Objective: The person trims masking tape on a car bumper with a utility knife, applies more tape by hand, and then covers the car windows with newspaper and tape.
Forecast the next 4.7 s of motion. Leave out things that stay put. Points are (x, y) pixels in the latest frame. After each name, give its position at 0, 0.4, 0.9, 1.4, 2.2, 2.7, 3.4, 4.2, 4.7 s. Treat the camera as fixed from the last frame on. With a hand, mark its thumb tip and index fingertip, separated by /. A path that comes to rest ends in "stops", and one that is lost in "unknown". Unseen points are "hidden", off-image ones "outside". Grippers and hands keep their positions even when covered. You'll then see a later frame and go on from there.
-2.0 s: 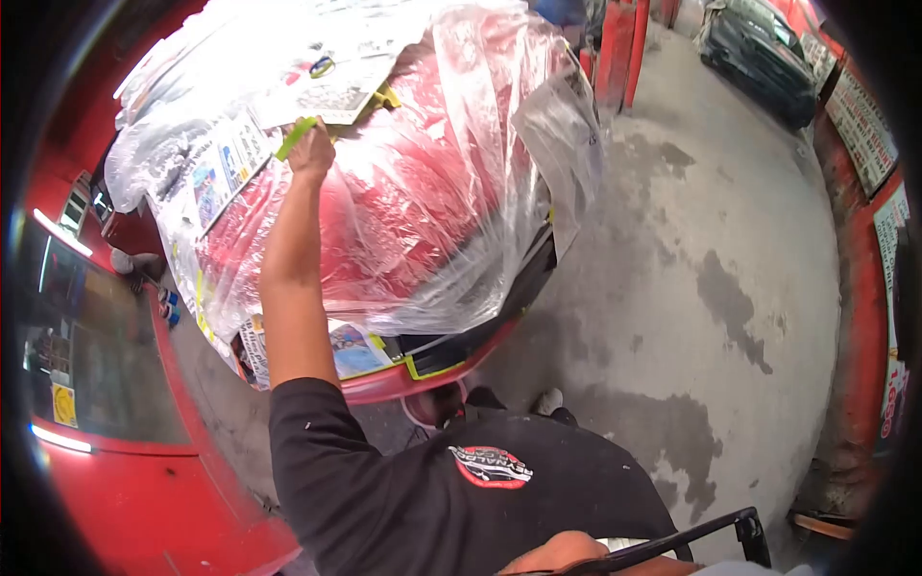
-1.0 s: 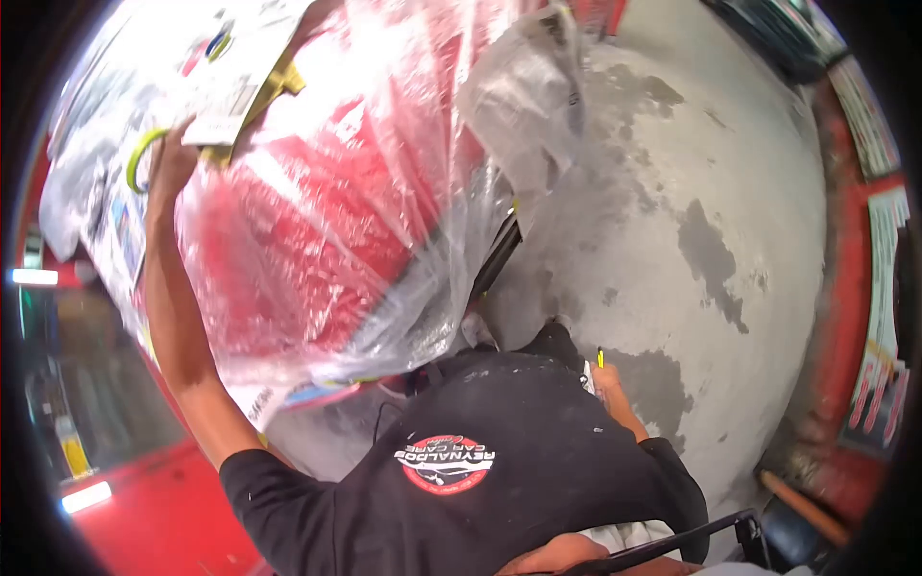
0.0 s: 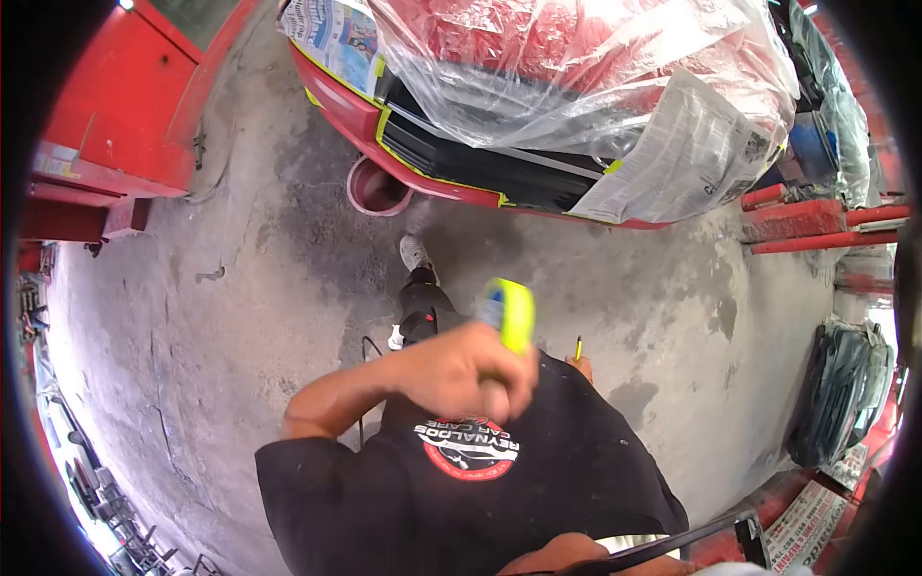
yellow-green masking tape roll: (509, 315) (669, 438) outside outside hidden outside hidden hidden hidden
yellow utility knife: (579, 348) (591, 357) (570, 342) (546, 325) (621, 272) outside hidden hidden hidden
left hand: (501, 411)/(506, 408) (571, 568)/(578, 517) outside outside unknown
right hand: (565, 359)/(566, 366) (576, 363)/(573, 373) (559, 361)/(554, 368) (528, 324)/(521, 330) (614, 255)/(596, 270) outside unknown

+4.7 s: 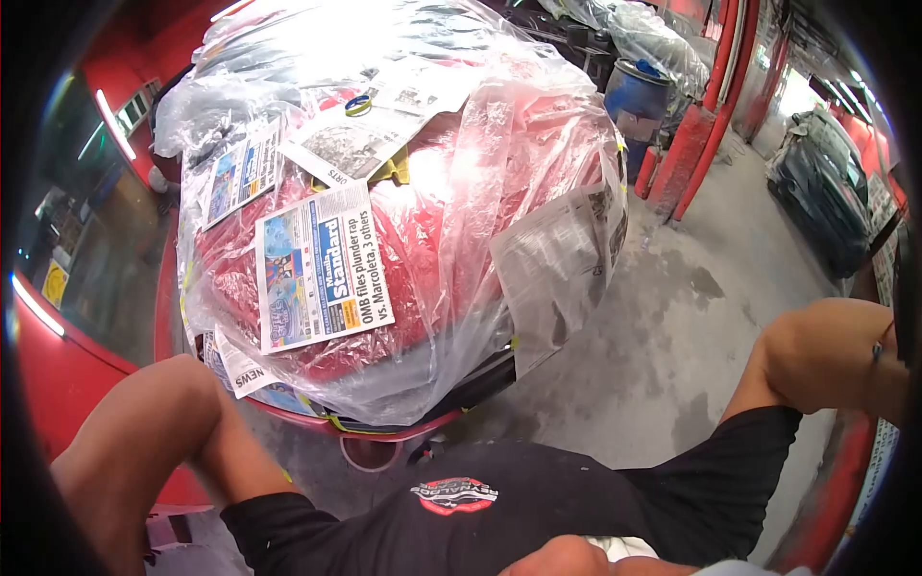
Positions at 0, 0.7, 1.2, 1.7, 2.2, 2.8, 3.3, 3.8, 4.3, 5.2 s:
yellow-green masking tape roll: hidden hidden (304, 327) (268, 297) (304, 411) (333, 516) (329, 558) (278, 569) (233, 574) hidden
yellow utility knife: hidden hidden (607, 355) (571, 364) (551, 360) (471, 492) (381, 551) (390, 558) (447, 464) (372, 433)
folded Manila Standard newspaper: (323, 268) (323, 268) (315, 270) (321, 230) (417, 300) (395, 490) (335, 525) (331, 538) (370, 503) (323, 482)
newspaper sheet headed News / Sports: hidden hidden hidden hidden hidden hidden hidden hidden (289, 564) outside

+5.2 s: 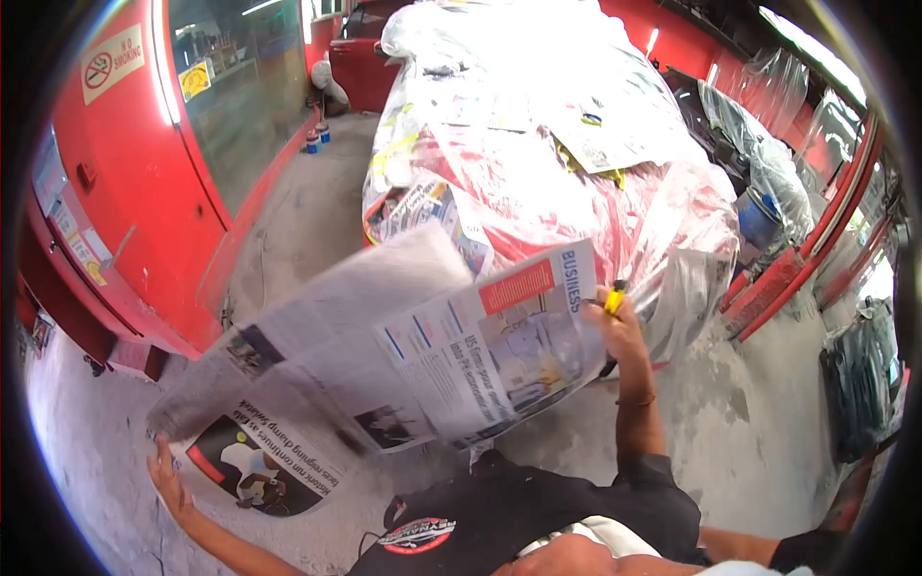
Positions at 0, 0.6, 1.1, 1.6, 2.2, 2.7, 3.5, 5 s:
yellow-green masking tape roll: hidden hidden (251, 470) (268, 394) (280, 368) (272, 393) (259, 399) (250, 388)
yellow utility knife: (615, 298) (597, 115) (513, 98) (494, 110) (500, 115) stops
folded Manila Standard newspaper: (497, 346) (538, 90) (517, 118) (508, 119) stops
newspaper sheet headed News / Sports: (259, 446) (322, 423) (328, 439) (291, 364) (290, 331) (274, 370) (269, 377) (270, 366)
left hand: (155, 441)/(158, 437) (245, 466)/(242, 471) (260, 444)/(248, 467) (235, 371)/(235, 373) (269, 345)/(272, 339) (264, 369)/(267, 362) (251, 375)/(256, 366) (240, 363)/(248, 355)
right hand: (585, 309)/(575, 298) (576, 111)/(580, 117) (510, 105)/(512, 90) (486, 101)/(491, 92) (369, 379)/(371, 378) (337, 383)/(343, 380) (334, 400)/(343, 404) (318, 403)/(331, 412)

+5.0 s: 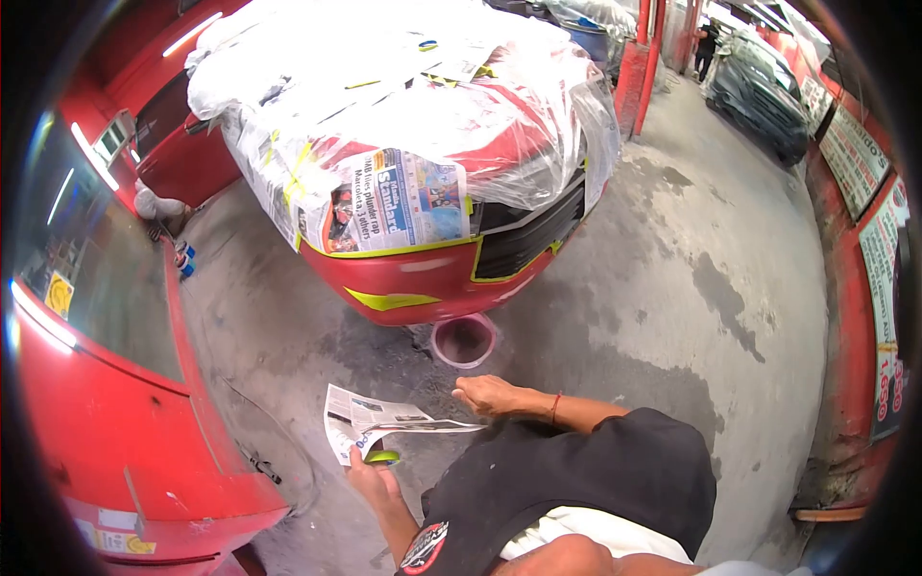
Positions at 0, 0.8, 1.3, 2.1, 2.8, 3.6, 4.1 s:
yellow-green masking tape roll: (382, 458) (382, 455) (380, 455) (346, 437) (390, 429) (270, 492) (194, 534)
newspaper sheet headed News / Sports: (377, 420) (376, 415) (381, 424) (343, 415) (389, 399) (366, 356) (348, 364)
newspaper sheet headed World: hidden hidden hidden hidden hidden (279, 427) (240, 477)
left hand: (353, 447)/(348, 436) (352, 442)/(350, 432) (346, 443)/(345, 432) (312, 430)/(312, 418) (418, 424)/(412, 409) (267, 469)/(276, 471) (197, 517)/(201, 512)
right hand: (453, 396)/(465, 394) (468, 402)/(465, 399) (465, 399)/(461, 398) (446, 443)/(420, 397) (396, 412)/(417, 417) (438, 304)/(434, 305) (404, 245)/(407, 248)

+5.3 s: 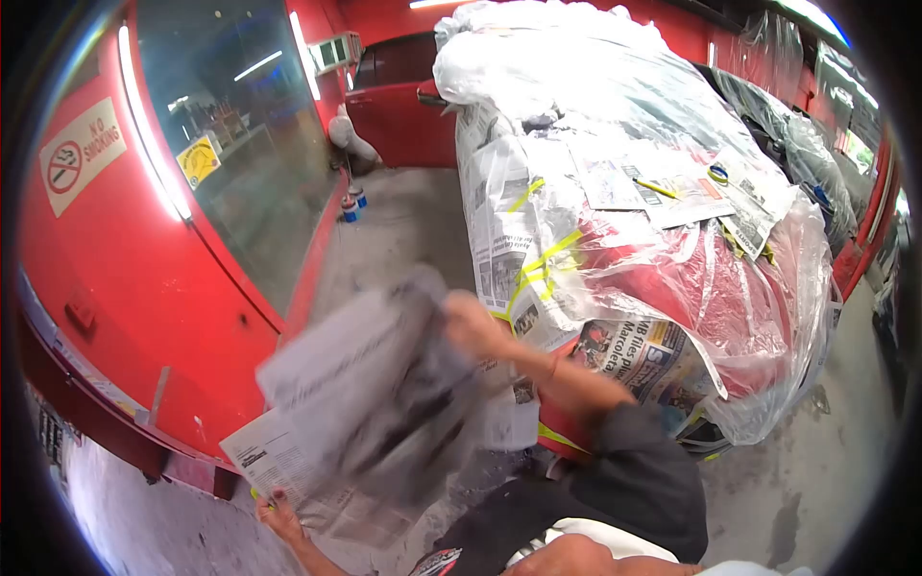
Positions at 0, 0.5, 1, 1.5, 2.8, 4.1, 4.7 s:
yellow-green masking tape roll: (261, 498) (257, 421) (261, 382) (308, 299) (336, 193) (402, 143) (433, 108)
newspaper sheet headed News / Sports: (310, 482) (349, 402) (353, 384) (358, 306) (326, 205) (396, 134) (424, 117)
newspaper sheet headed World: (382, 389) (618, 174) (676, 191) (644, 199) hidden hidden hidden
left hand: (281, 486)/(275, 478) (277, 408)/(280, 424) (288, 378)/(289, 386) (334, 303)/(333, 307) (325, 204)/(327, 210) (387, 116)/(389, 116) (435, 91)/(435, 89)
right hand: (446, 321)/(440, 310) (670, 172)/(675, 178) (739, 228)/(758, 247) (634, 218)/(659, 216) (342, 201)/(335, 199) (397, 145)/(403, 146) (430, 109)/(436, 110)

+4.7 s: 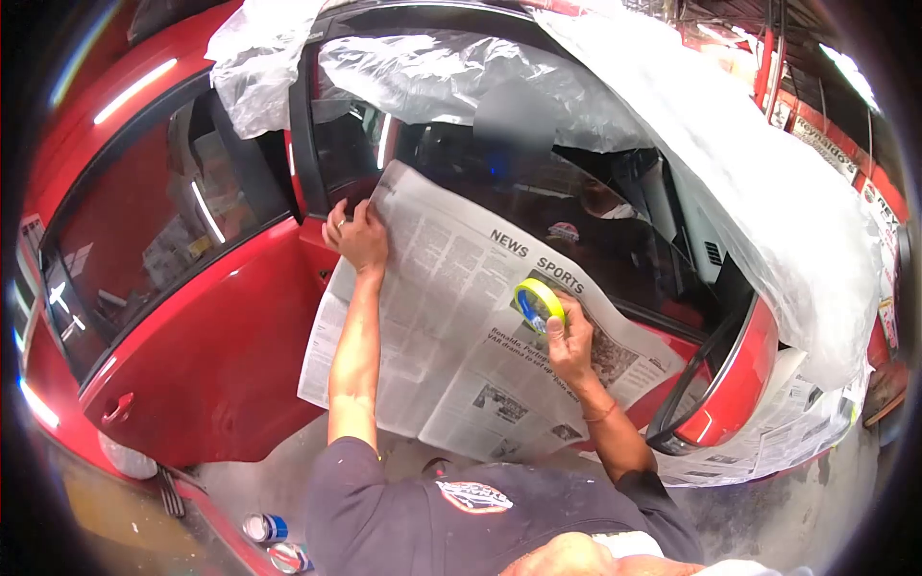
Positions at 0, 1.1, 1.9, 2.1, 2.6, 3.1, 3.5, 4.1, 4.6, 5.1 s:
yellow-green masking tape roll: (539, 305) (537, 293) (556, 300) (555, 302) (551, 289) (545, 289) (540, 292) stops
newspaper sheet headed News / Sports: (468, 331) (491, 310) (449, 302) (453, 303) (455, 305) (484, 307) (505, 308) (508, 310) (512, 312) (511, 318)
left hand: (368, 207)/(365, 203) (518, 286)/(524, 259) (534, 306)/(538, 272) (535, 301)/(538, 279) (547, 292)/(557, 301) (516, 285)/(514, 261) (519, 285)/(521, 266) (531, 303)/(529, 303) (523, 280)/(529, 273) (530, 293)/(526, 289)
right hand: (547, 318)/(545, 303) (550, 323)/(542, 307) (585, 305)/(571, 314) (585, 303)/(570, 314) (565, 310)/(557, 304) (567, 304)/(550, 303) (558, 310)/(542, 306) (562, 311)/(549, 296) (550, 312)/(540, 304) (548, 321)/(539, 305)

